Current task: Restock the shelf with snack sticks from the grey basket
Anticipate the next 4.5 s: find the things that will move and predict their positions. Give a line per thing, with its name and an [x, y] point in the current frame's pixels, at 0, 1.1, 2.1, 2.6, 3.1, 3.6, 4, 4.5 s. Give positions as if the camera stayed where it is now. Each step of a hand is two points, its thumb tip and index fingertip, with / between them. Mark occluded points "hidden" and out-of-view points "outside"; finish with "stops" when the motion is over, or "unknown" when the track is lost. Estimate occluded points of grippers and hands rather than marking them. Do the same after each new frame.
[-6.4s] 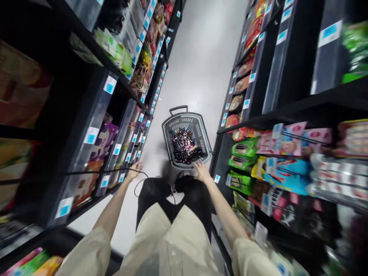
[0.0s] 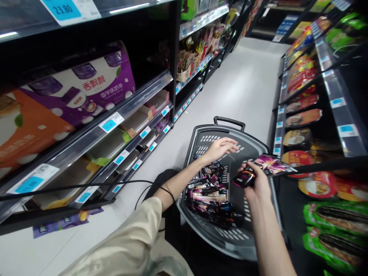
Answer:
bunch of black and purple snack sticks: [262, 169] [244, 169] [230, 165] [228, 169] [229, 172] [223, 169] [225, 169] [227, 170]
black and purple snack stick: hidden hidden [188, 148] [155, 139] hidden hidden hidden hidden
right hand: [245, 163]/[249, 164] [235, 165]/[234, 162] [215, 161]/[214, 163] [212, 166]/[214, 167] [212, 169]/[214, 170] [214, 169]/[215, 168] [215, 165]/[217, 164] [217, 162]/[215, 162]

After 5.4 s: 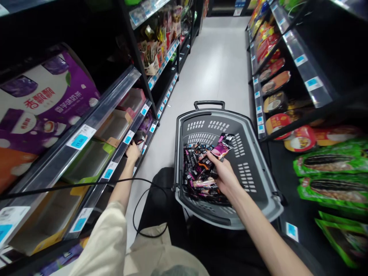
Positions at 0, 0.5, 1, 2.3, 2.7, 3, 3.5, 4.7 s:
bunch of black and purple snack sticks: [217, 153] [216, 154] [215, 149] [212, 151] [216, 153] [215, 154] [201, 154] [139, 150]
left hand: [139, 146]/[132, 140] [141, 149]/[138, 149] [146, 152]/[148, 151] [136, 153]/[136, 147] [140, 153]/[137, 152] [139, 153]/[135, 155] [171, 154]/[170, 147] [139, 159]/[138, 154]
right hand: [205, 152]/[204, 154] [207, 156]/[208, 155] [207, 148]/[208, 150] [201, 151]/[201, 154] [205, 151]/[204, 154] [211, 149]/[204, 154] [195, 154]/[199, 158] [192, 161]/[194, 162]

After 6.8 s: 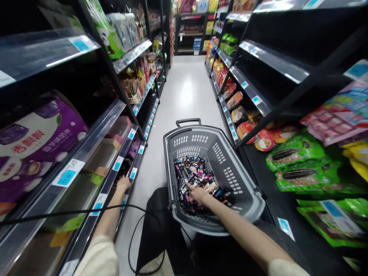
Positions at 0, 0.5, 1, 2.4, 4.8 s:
black and purple snack stick: hidden hidden [192, 152] [171, 161] hidden
left hand: [131, 182]/[128, 180] [146, 167]/[149, 167] [187, 165]/[188, 155] [176, 160]/[168, 157] unknown
right hand: [197, 201]/[192, 196] [184, 175]/[185, 174] [197, 142]/[199, 144] [175, 172]/[173, 169] [162, 199]/[161, 196]

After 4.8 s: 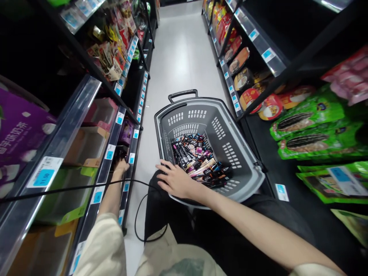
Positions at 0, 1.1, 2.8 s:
black and purple snack stick: hidden [189, 149] [122, 157]
right hand: [159, 183]/[159, 180] [193, 150]/[190, 150] [173, 196]/[163, 180]

